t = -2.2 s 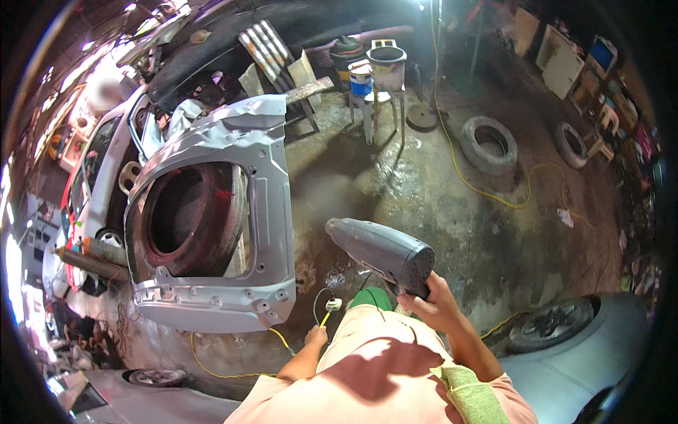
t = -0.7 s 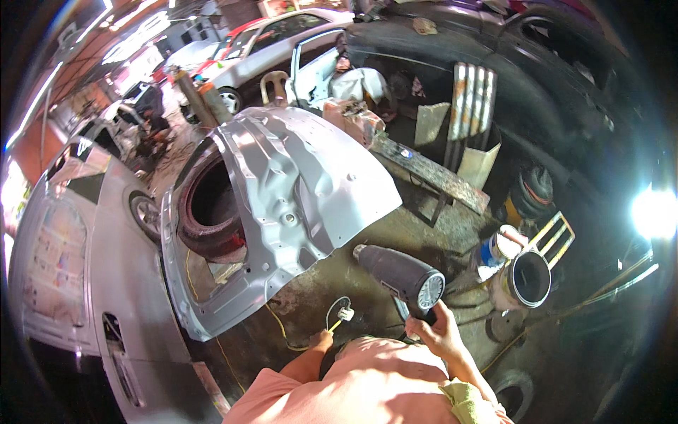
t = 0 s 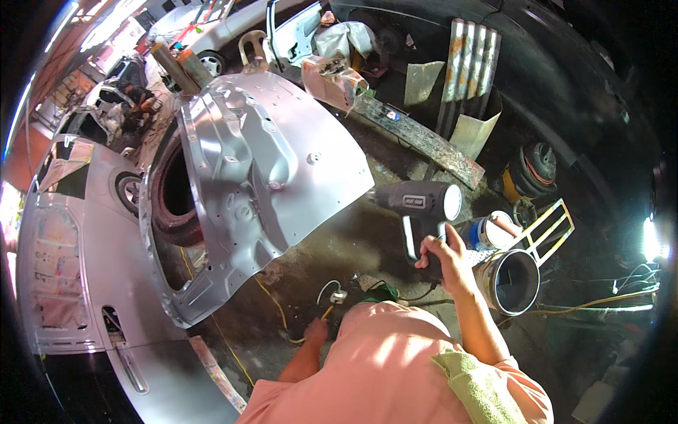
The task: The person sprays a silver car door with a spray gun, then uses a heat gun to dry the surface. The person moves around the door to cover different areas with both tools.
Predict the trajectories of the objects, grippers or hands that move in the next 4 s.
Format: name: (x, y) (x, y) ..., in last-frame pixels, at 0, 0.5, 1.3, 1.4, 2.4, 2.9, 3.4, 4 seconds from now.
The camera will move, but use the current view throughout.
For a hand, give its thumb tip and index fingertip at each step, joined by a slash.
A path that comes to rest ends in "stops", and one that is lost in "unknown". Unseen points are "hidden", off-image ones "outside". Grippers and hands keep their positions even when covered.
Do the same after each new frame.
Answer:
dark gray heat gun: (422, 201) (407, 162) (404, 125) (394, 115) (369, 88) (385, 117) (310, 62) (289, 56)
yellow extension cord with white socket: (328, 310) (331, 294) (335, 285) (336, 282) (384, 250) (383, 248) (390, 236) (396, 201)
left hand: (326, 320)/(319, 323) (331, 305)/(326, 309) (334, 297)/(330, 301) (337, 290)/(334, 297) (387, 258)/(384, 267) (387, 253)/(384, 262) (393, 234)/(393, 244) (405, 203)/(404, 213)
right hand: (429, 240)/(430, 235) (422, 196)/(421, 191) (424, 142)/(420, 138) (416, 128)/(413, 127) (394, 89)/(387, 88) (414, 109)/(400, 110) (332, 63)/(328, 64) (312, 56)/(309, 57)

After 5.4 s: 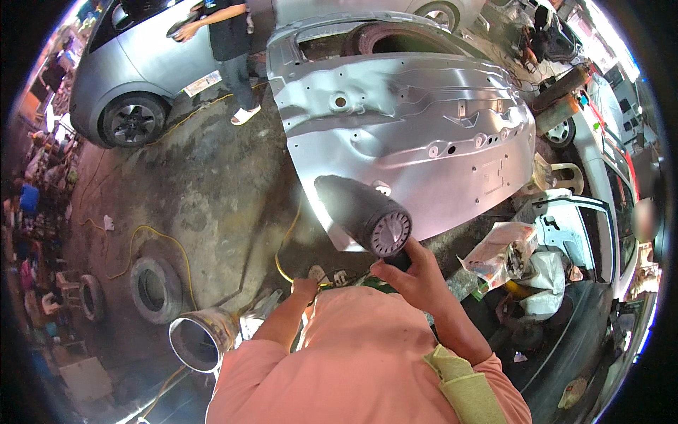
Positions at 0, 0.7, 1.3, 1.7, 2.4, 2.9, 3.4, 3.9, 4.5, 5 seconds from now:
dark gray heat gun: (367, 215) (416, 279) (503, 252) (534, 231) (537, 221) (544, 211) (568, 181) (569, 176) (572, 160) (573, 157)
yellow extension cord with white socket: (322, 284) (329, 283) (331, 275) (341, 269) (361, 264) (383, 259) (407, 251) (414, 253) (420, 245) (426, 249)
left hand: (313, 289)/(311, 289) (318, 286)/(315, 286) (326, 278)/(316, 274) (337, 271)/(327, 269) (356, 268)/(345, 268) (374, 266)/(365, 266) (404, 261)/(395, 262) (413, 257)/(403, 257) (420, 254)/(406, 257) (425, 254)/(415, 254)
right hand: (375, 269)/(381, 240) (427, 316)/(430, 291) (496, 283)/(498, 275) (524, 249)/(523, 249) (529, 248)/(528, 243) (543, 236)/(541, 231) (565, 192)/(563, 194) (566, 184)/(564, 187) (572, 177)/(569, 175) (573, 176)/(571, 174)

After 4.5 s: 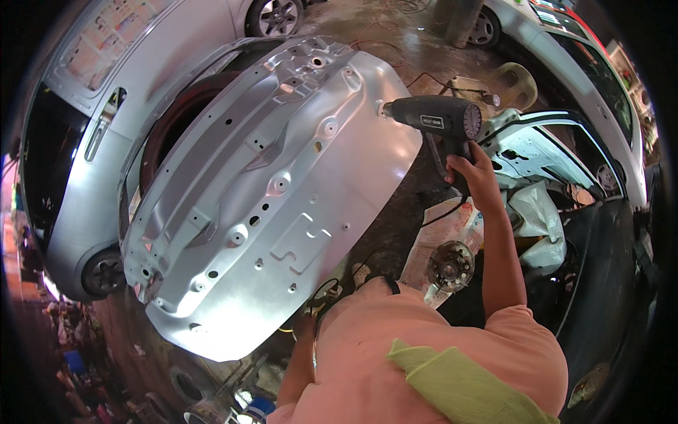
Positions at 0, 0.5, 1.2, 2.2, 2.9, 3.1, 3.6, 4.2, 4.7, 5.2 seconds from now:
dark gray heat gun: (440, 118) (428, 121) (416, 106) (234, 332) (342, 333) (292, 356) (247, 398) (380, 336) (379, 319) (440, 230)
yellow extension cord with white socket: (318, 303) (321, 309) (324, 308) (303, 338) (291, 346) (295, 350) (261, 357) (292, 351) (294, 337) (305, 324)
left hand: (316, 316)/(309, 321) (318, 316)/(312, 318) (322, 316)/(316, 316) (302, 344)/(300, 343) (291, 352)/(288, 352) (291, 355)/(290, 354) (289, 359)/(288, 357) (287, 357)/(284, 352) (290, 346)/(283, 342) (303, 325)/(295, 323)
right hand: (451, 156)/(450, 148) (442, 164)/(442, 157) (427, 155)/(430, 147) (263, 368)/(260, 344) (349, 372)/(357, 359) (310, 393)/(315, 375) (273, 416)/(263, 393) (364, 369)/(375, 352) (377, 357)/(384, 340) (439, 273)/(441, 256)

